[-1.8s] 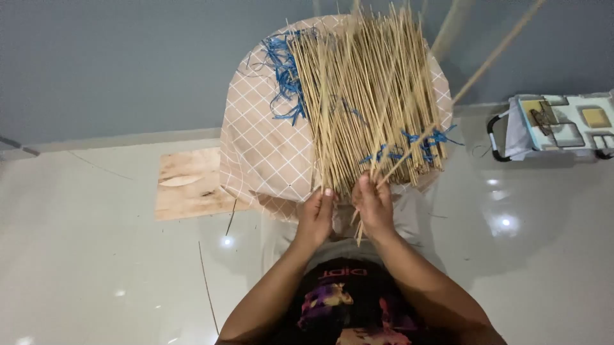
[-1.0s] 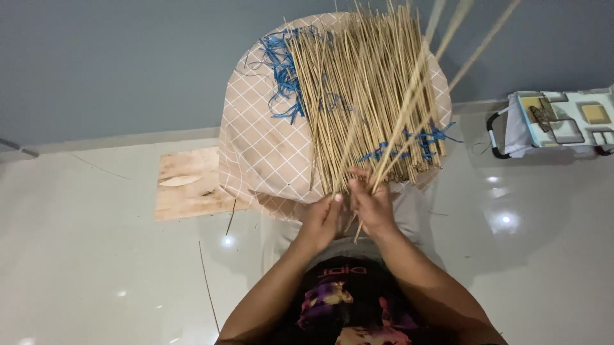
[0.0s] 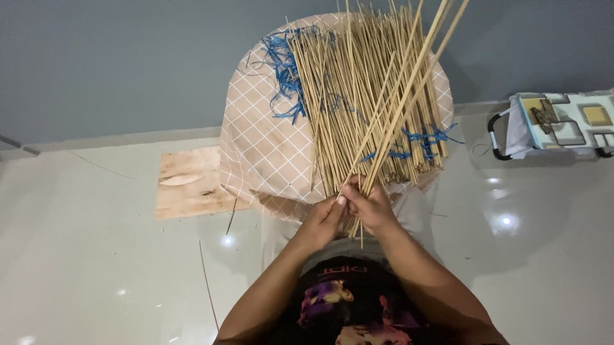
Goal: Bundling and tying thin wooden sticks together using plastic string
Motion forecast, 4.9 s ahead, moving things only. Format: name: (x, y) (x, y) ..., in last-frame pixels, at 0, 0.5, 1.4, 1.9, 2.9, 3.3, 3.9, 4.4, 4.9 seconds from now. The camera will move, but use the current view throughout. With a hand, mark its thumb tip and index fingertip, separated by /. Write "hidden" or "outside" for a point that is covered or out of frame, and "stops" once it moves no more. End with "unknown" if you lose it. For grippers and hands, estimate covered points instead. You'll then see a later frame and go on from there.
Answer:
bundle of thin wooden sticks: (398, 115) (414, 121) (477, 152) (490, 125) (479, 112) (483, 154) (469, 117) (472, 112) (464, 108)
left hand: (342, 199)/(346, 221) (351, 208)/(347, 221) (375, 235)/(366, 202) (364, 225)/(363, 233) (295, 160)/(292, 153) (343, 188)/(342, 185) (312, 165)/(312, 158) (348, 199)/(349, 192) (320, 184)/(318, 178)
right hand: (346, 186)/(344, 187) (347, 182)/(344, 189) (420, 173)/(397, 185) (404, 179)/(396, 203) (400, 170)/(398, 196) (396, 165)/(383, 182) (400, 170)/(385, 182) (378, 166)/(369, 186) (389, 166)/(378, 176)

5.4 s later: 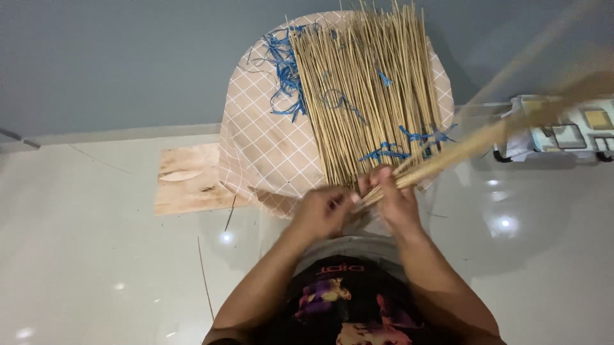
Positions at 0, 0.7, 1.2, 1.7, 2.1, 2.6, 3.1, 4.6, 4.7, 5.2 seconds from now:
bundle of thin wooden sticks: (485, 137) (479, 112) (471, 116) (438, 107) (430, 111) (440, 106) (452, 113) (185, 94) (190, 95) (173, 120)
left hand: (349, 202)/(352, 198) (309, 169)/(309, 165) (287, 168)/(283, 167) (344, 186)/(347, 185) (331, 182)/(339, 184) (341, 191)/(350, 189) (356, 203)/(348, 180) (295, 151)/(300, 176) (280, 149)/(293, 175) (270, 152)/(287, 175)
right hand: (387, 165)/(371, 181) (395, 170)/(384, 181) (389, 172)/(379, 183) (354, 170)/(348, 170) (366, 166)/(366, 165) (367, 163)/(362, 168) (366, 161)/(353, 173) (316, 197)/(315, 188) (309, 208)/(311, 197) (326, 203)/(318, 201)

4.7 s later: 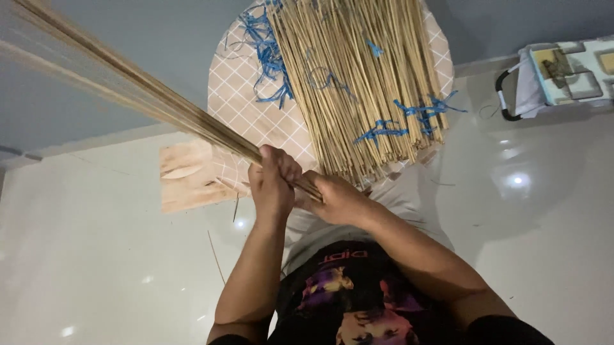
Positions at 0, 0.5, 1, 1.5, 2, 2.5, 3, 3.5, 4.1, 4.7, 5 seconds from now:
bundle of thin wooden sticks: (158, 99) (146, 128) (160, 198) (163, 106) (237, 229) (235, 200) (248, 195) (272, 171) (274, 202) (285, 227) (248, 230)
piece of blue plastic string: (374, 49) (374, 49) (374, 49) (374, 49) (374, 49) (374, 49) (359, 66) (342, 85) (328, 158) (384, 219) (325, 187)
left hand: (260, 146)/(277, 170) (250, 150)/(272, 171) (274, 162)/(291, 187) (304, 195)/(304, 221) (333, 210)/(325, 176) (293, 152)/(283, 158) (302, 148)/(296, 157) (315, 152)/(315, 140) (335, 166)/(339, 176) (366, 221)/(384, 210) (327, 196)/(321, 198)
right hand: (300, 201)/(303, 189) (318, 194)/(311, 192) (348, 154)/(327, 161) (317, 223)/(320, 244) (340, 208)/(342, 201) (348, 107)/(333, 84) (357, 22)/(359, 18) (340, 74)/(337, 75) (354, 177)/(347, 165) (389, 187)/(386, 192) (345, 191)/(346, 197)

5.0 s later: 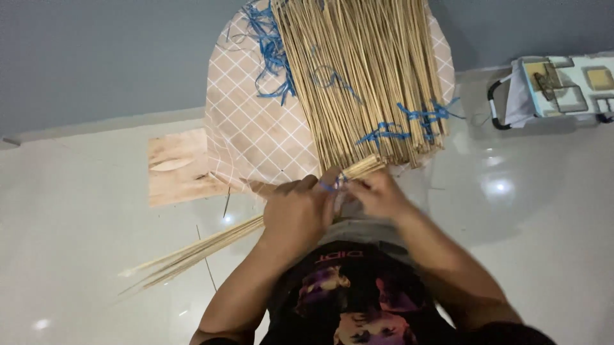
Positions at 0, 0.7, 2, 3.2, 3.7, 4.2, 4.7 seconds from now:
bundle of thin wooden sticks: (254, 226) (277, 226) (311, 85) (303, 143) (302, 144) (307, 154) (306, 146)
piece of blue plastic string: (332, 185) (355, 207) hidden (338, 182) (336, 186) (335, 207) (335, 203)
left hand: (338, 194)/(330, 196) (349, 219)/(339, 226) (371, 206)/(378, 196) (329, 193)/(328, 187) (328, 190)/(327, 186) (327, 206)/(316, 189) (333, 203)/(333, 195)
right hand: (350, 189)/(351, 196) (369, 185)/(361, 189) (365, 199)/(356, 203) (338, 188)/(342, 176) (333, 196)/(331, 184) (340, 207)/(335, 204) (339, 197)/(331, 194)

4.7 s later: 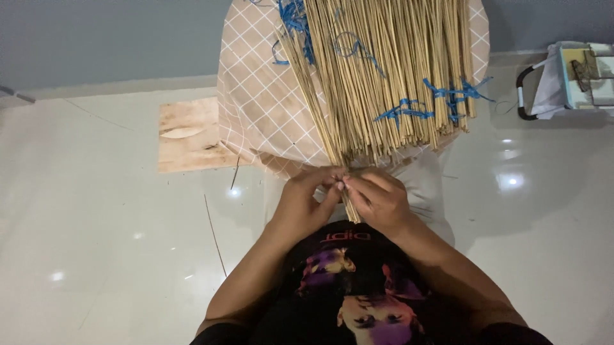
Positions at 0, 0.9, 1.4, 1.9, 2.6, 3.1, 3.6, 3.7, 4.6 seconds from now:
bundle of thin wooden sticks: (319, 125) (322, 131) (308, 151) (224, 23) (183, 42) (397, 16) (431, 44) (432, 47) (415, 48)
piece of blue plastic string: (345, 187) (347, 178) (349, 209) (292, 105) (363, 124) (416, 138) (414, 127) (414, 124) (412, 106)
left hand: (344, 186)/(344, 178) (322, 179)/(324, 180) (336, 184)/(336, 173) (292, 108)/(285, 103) (310, 141)/(307, 146) (322, 174)/(324, 153) (318, 192)/(322, 179) (318, 192)/(321, 180) (336, 115)/(317, 99)
right hand: (350, 181)/(342, 177) (369, 174)/(368, 171) (370, 199)/(360, 199) (387, 193)/(375, 198) (369, 195)/(368, 174) (416, 151)/(415, 126) (431, 114)/(445, 87) (432, 114)/(446, 88) (426, 172)/(436, 153)

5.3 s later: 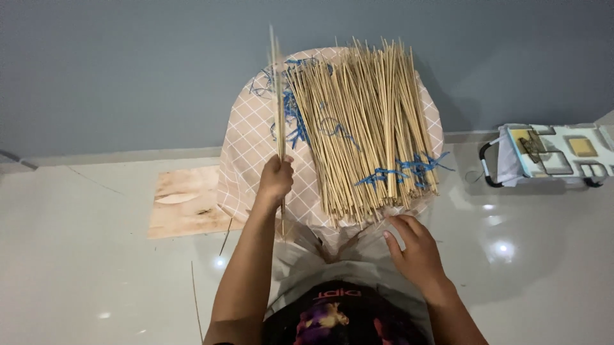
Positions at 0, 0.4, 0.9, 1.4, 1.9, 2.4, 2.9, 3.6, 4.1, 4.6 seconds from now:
small bunch of thin wooden sticks: (280, 134) (299, 143) (284, 155) (344, 153) (347, 156) (312, 155) (341, 148) (337, 152) (328, 158) (349, 153)
left hand: (286, 159)/(292, 165) (317, 186)/(323, 184) (305, 201)/(313, 205) (334, 226)/(339, 234) (332, 225)/(337, 234) (316, 222)/(324, 234) (334, 228)/(336, 246) (329, 226)/(330, 247) (325, 223)/(328, 244) (330, 226)/(337, 244)
right hand: (386, 235)/(387, 217) (328, 242)/(326, 238) (344, 232)/(333, 223) (338, 215)/(332, 210) (338, 214)/(337, 210) (367, 199)/(360, 201) (329, 219)/(327, 217) (332, 215)/(330, 213) (340, 208)/(334, 213) (334, 215)/(331, 215)

